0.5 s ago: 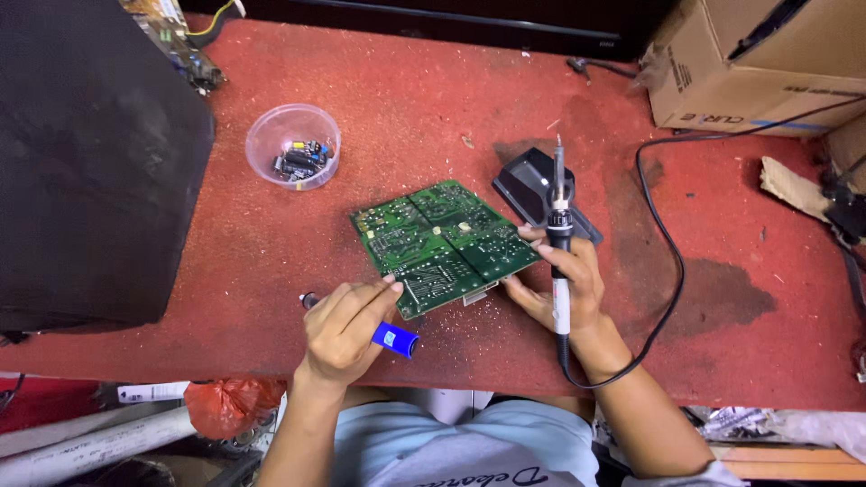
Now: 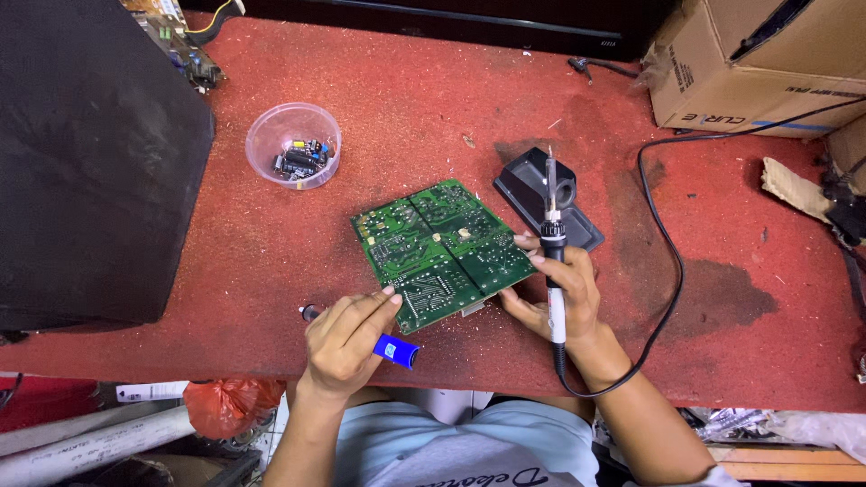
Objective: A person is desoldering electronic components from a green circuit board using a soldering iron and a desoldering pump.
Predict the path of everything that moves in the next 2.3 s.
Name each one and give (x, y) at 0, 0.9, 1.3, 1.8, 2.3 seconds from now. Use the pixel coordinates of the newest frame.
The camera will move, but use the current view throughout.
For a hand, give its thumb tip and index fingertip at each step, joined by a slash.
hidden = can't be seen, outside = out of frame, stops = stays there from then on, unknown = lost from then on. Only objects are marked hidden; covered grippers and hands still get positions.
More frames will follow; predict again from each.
green circuit board: (442, 253) (444, 229) (439, 236) (430, 231) (430, 215)
black and white soldering iron: (553, 260) (549, 282) (537, 281) (513, 286) (564, 246)
blue desoldering pump: (365, 337) (350, 259) (340, 267) (334, 277) (348, 252)
left hand: (391, 308)/(400, 302) (368, 245)/(373, 228) (365, 259)/(366, 256) (364, 274)/(364, 236) (363, 251)/(353, 244)
right hand: (501, 283)/(535, 258) (497, 287)/(528, 275) (498, 281)/(514, 269) (479, 296)/(490, 277) (540, 244)/(539, 220)

